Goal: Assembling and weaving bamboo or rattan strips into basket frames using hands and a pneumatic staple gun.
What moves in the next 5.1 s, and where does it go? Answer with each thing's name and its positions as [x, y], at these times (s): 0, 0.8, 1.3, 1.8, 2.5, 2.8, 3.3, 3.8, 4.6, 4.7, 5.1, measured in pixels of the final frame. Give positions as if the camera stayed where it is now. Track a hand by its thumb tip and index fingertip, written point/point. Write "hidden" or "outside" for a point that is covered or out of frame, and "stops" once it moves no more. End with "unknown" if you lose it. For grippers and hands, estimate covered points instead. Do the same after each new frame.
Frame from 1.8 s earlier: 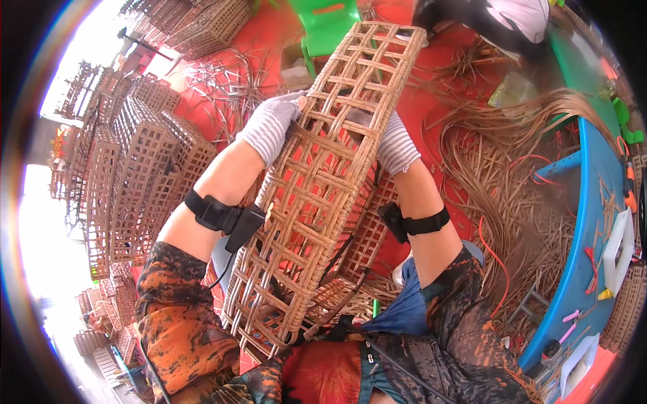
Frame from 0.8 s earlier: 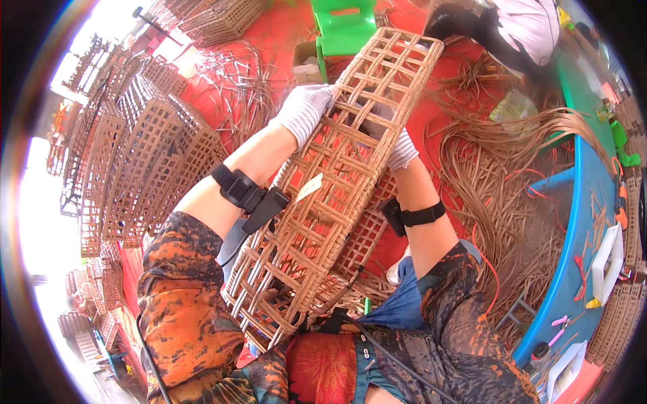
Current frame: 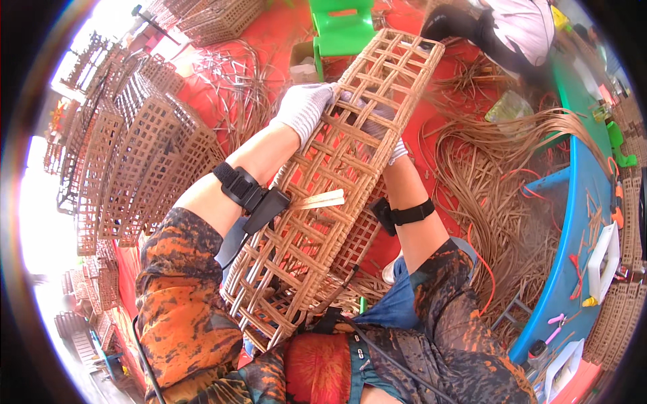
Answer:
woven rattan basket frame: [329, 192] [320, 190] [308, 193] [283, 189] [273, 177] [273, 183] [302, 187] [398, 190] [384, 210] [387, 207] [392, 200]
brown rattan strip: hidden [251, 45] [274, 39] [273, 50] [269, 49] [268, 48] [266, 48] [285, 64] [260, 88] [260, 90] [266, 71]
left hand: [329, 82]/[332, 97] [216, 31]/[222, 27] [293, 62]/[284, 70] [270, 67]/[268, 75] [231, 77]/[237, 87] [249, 72]/[253, 83] [293, 70]/[282, 78] [336, 68]/[331, 79] [281, 93]/[295, 96] [281, 94]/[292, 97] [288, 75]/[294, 79]
right hand: [343, 97]/[343, 91] [365, 98]/[347, 99] [363, 91]/[344, 100] [308, 115]/[304, 111] [293, 103]/[293, 87] [290, 97]/[290, 84] [396, 127]/[375, 138] [434, 214]/[426, 227] [380, 121]/[390, 119] [373, 108]/[389, 116] [376, 102]/[395, 109]

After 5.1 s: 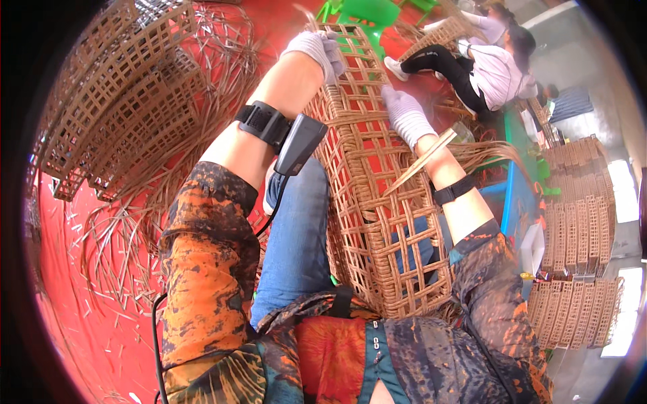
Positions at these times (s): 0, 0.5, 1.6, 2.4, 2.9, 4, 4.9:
woven rattan basket frame: [374, 177] [373, 176] [338, 171] [340, 166] [359, 166] [368, 166] [369, 166]
pneumatic staple gun: [511, 320] [511, 320] [511, 320] [500, 306] [565, 213] [251, 64] [249, 75]
brown rattan strip: [307, 18] [306, 12] hidden [286, 69] hidden [315, 64] [316, 64]
left hand: [322, 32]/[331, 35] [314, 28]/[321, 31] [300, 93]/[306, 93] [290, 85]/[293, 90] [305, 89]/[307, 96] [317, 89]/[314, 96] [315, 91]/[316, 94]
right hand: [382, 86]/[388, 100] [383, 85]/[389, 101] [450, 125]/[449, 129] [485, 308]/[489, 316] [539, 224]/[547, 218] [388, 76]/[387, 68] [388, 73]/[391, 71]

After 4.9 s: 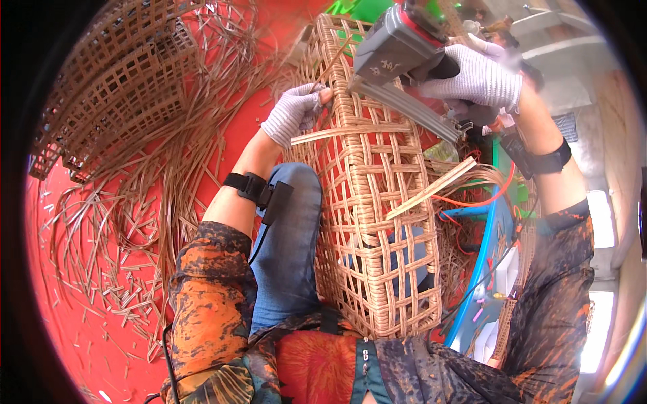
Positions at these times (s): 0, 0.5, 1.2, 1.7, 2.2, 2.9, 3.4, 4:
woven rattan basket frame: [372, 184] [370, 182] [338, 180] [326, 178] [325, 174] [324, 181] stops
pneumatic staple gun: [409, 63] [505, 111] [503, 286] [488, 308] [480, 308] stops
brown rattan strip: [332, 63] [332, 66] [290, 66] [278, 69] [266, 72] [262, 78] [264, 81] [260, 84]
left hand: [326, 92]/[325, 96] [321, 93]/[326, 94] [288, 95]/[293, 94] [281, 91]/[283, 96] [276, 88]/[290, 94] [278, 98]/[293, 99] [285, 97]/[298, 98] [278, 100]/[288, 101]
right hand: [420, 91]/[420, 88] [476, 117]/[474, 115] [482, 287]/[486, 288] [471, 307]/[482, 312] [467, 307]/[475, 316] stops

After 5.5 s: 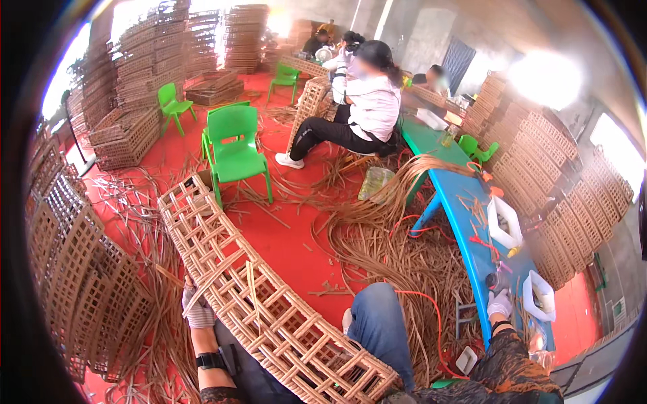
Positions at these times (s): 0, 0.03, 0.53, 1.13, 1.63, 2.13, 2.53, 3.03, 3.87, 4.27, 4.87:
woven rattan basket frame: [263, 301] [263, 301] [263, 304] [263, 301] [262, 304] [270, 312] [274, 316] [273, 319] [270, 317] [273, 329] [271, 358]
pneumatic staple gun: [496, 286] [496, 287] [496, 286] [497, 287] [496, 287] [493, 285] [492, 284] [492, 283] [512, 277] [521, 302] [512, 311]
left hand: [185, 276]/[196, 276] [185, 276]/[195, 276] [185, 276]/[194, 279] [187, 278]/[196, 271] [188, 277]/[195, 277] [184, 272]/[191, 280] [185, 273]/[192, 273] [189, 278]/[191, 271] [187, 278]/[193, 277] [176, 280]/[179, 275] [171, 292]/[172, 284]
right hand: [492, 294]/[507, 291] [492, 294]/[506, 291] [491, 293]/[505, 292] [491, 293]/[504, 293] [491, 293]/[504, 293] [488, 292]/[502, 291] [487, 291]/[500, 290] [486, 291]/[500, 289] [511, 287]/[522, 284] [515, 312]/[521, 314] [504, 316]/[518, 317]

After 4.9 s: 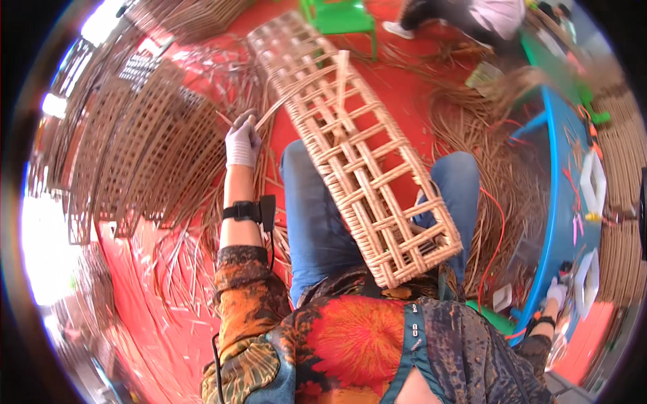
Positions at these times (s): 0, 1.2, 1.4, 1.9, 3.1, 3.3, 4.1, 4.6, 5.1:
woven rattan basket frame: [349, 157] [349, 157] [349, 157] [349, 157] [349, 157] [349, 157] [402, 173] [381, 176] [369, 175]
pale rattan strip: [342, 83] [342, 83] [342, 83] [342, 83] [298, 90] [280, 94] [286, 96] [306, 86] [296, 151]
left hand: [250, 118]/[253, 111] [263, 129]/[265, 121] [280, 134]/[284, 124] [275, 137]/[274, 128] [306, 93]/[320, 89] [282, 103]/[296, 83] [284, 89]/[285, 77] [303, 106]/[302, 90] [294, 151]/[273, 137]
right hand: [555, 277]/[562, 289] [551, 279]/[560, 288] [551, 281]/[558, 291] [556, 276]/[564, 286] [558, 279]/[565, 291] [558, 281]/[566, 294] [365, 145]/[358, 133] [325, 136]/[302, 134] [320, 156]/[304, 146]

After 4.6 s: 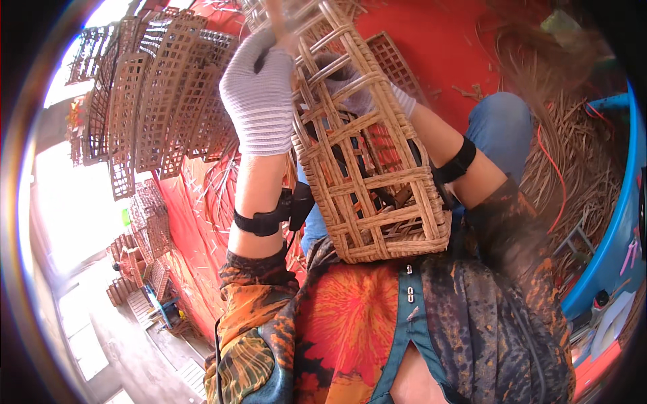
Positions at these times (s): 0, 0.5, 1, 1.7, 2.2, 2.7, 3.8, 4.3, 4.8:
woven rattan basket frame: [362, 136] [358, 130] [361, 125] [363, 122] [361, 129] [335, 140] [297, 178] [320, 158] [326, 140]
pale rattan strip: [278, 25] [291, 95] [285, 101] [283, 101] [222, 91] [210, 78] [155, 82] [181, 68] [194, 63]
left hand: [283, 47]/[283, 29] [289, 95]/[269, 81] [295, 97]/[277, 82] [296, 93]/[280, 80] [163, 95]/[169, 94] [228, 76]/[245, 77] [180, 97]/[169, 91] [191, 81]/[187, 66] [190, 64]/[187, 52]
right hand: [330, 73]/[305, 73] [323, 97]/[310, 85] [341, 93]/[330, 86] [319, 81]/[316, 84] [326, 73]/[330, 78] [294, 94]/[285, 90] [252, 122]/[253, 120] [299, 81]/[288, 98] [321, 64]/[309, 81]

